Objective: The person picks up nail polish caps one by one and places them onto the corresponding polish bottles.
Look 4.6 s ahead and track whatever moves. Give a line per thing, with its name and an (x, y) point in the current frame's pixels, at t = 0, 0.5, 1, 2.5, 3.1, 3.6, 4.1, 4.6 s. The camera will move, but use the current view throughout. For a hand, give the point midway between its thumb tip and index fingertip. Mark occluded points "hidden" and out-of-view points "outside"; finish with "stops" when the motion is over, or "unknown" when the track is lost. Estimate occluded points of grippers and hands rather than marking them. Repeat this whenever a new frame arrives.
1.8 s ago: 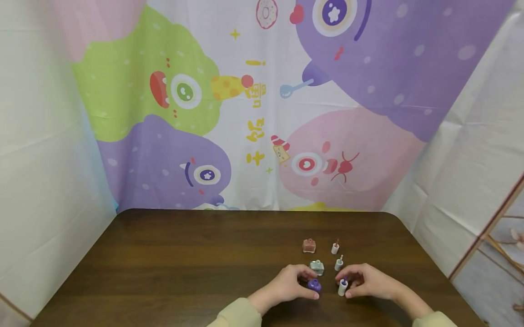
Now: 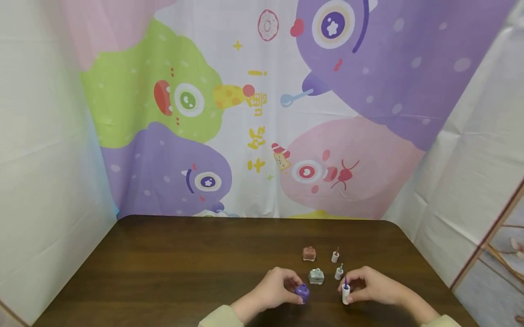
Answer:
purple nail polish bottle: (302, 292) (295, 289) (281, 284) (249, 263) (255, 267) (263, 272) (264, 279) (264, 280)
white cap with purple brush: (346, 293) (344, 277) (341, 264) (322, 238) (313, 241) (309, 245) (304, 255) (302, 258)
left hand: (298, 289) (292, 285) (280, 281) (249, 261) (255, 264) (262, 269) (264, 276) (263, 276)
right hand: (337, 289) (336, 274) (333, 261) (316, 237) (311, 241) (304, 243) (297, 251) (294, 257)

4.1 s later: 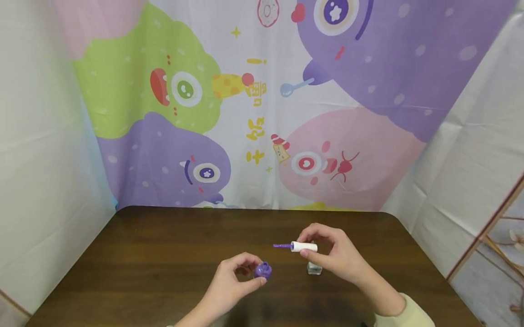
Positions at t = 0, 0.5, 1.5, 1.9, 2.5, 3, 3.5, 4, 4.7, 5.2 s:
purple nail polish bottle: (263, 271) (263, 272) (262, 273) (263, 274) (266, 274) (268, 275) (269, 275) (271, 277) (280, 275) (281, 271)
white cap with purple brush: (303, 247) (302, 251) (299, 256) (298, 258) (295, 260) (294, 262) (290, 263) (287, 263) (285, 258) (284, 252)
left hand: (263, 267) (262, 268) (265, 268) (267, 269) (269, 270) (270, 270) (271, 270) (273, 270) (278, 269) (279, 266)
right hand: (296, 244) (293, 249) (290, 254) (290, 256) (287, 258) (285, 260) (282, 260) (279, 259) (279, 256) (279, 251)

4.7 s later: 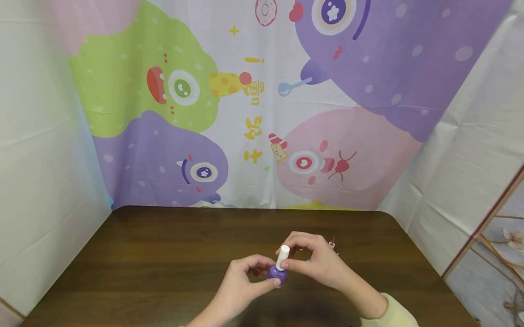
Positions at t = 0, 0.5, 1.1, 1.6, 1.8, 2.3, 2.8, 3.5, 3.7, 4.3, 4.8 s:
purple nail polish bottle: (278, 274) (279, 271) (280, 268) stops
white cap with purple brush: (282, 257) (282, 251) (284, 248) stops
left hand: (276, 268) (277, 265) (279, 262) stops
right hand: (276, 255) (277, 251) (279, 248) (276, 240) (277, 237) (276, 241) (277, 241) (280, 243) (281, 243) (281, 235) (279, 240)

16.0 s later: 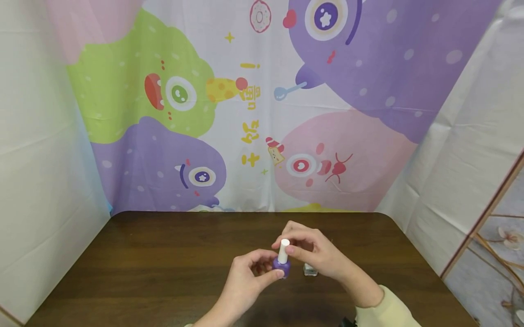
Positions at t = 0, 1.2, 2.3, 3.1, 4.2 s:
purple nail polish bottle: (281, 267) (281, 266) (216, 224) (210, 231) (210, 235)
white cap with purple brush: (283, 251) (282, 248) (213, 215) (208, 221) (209, 225)
left hand: (279, 259) (279, 260) (217, 220) (209, 227) (209, 230)
right hand: (277, 244) (275, 242) (337, 228) (333, 253) (325, 260)

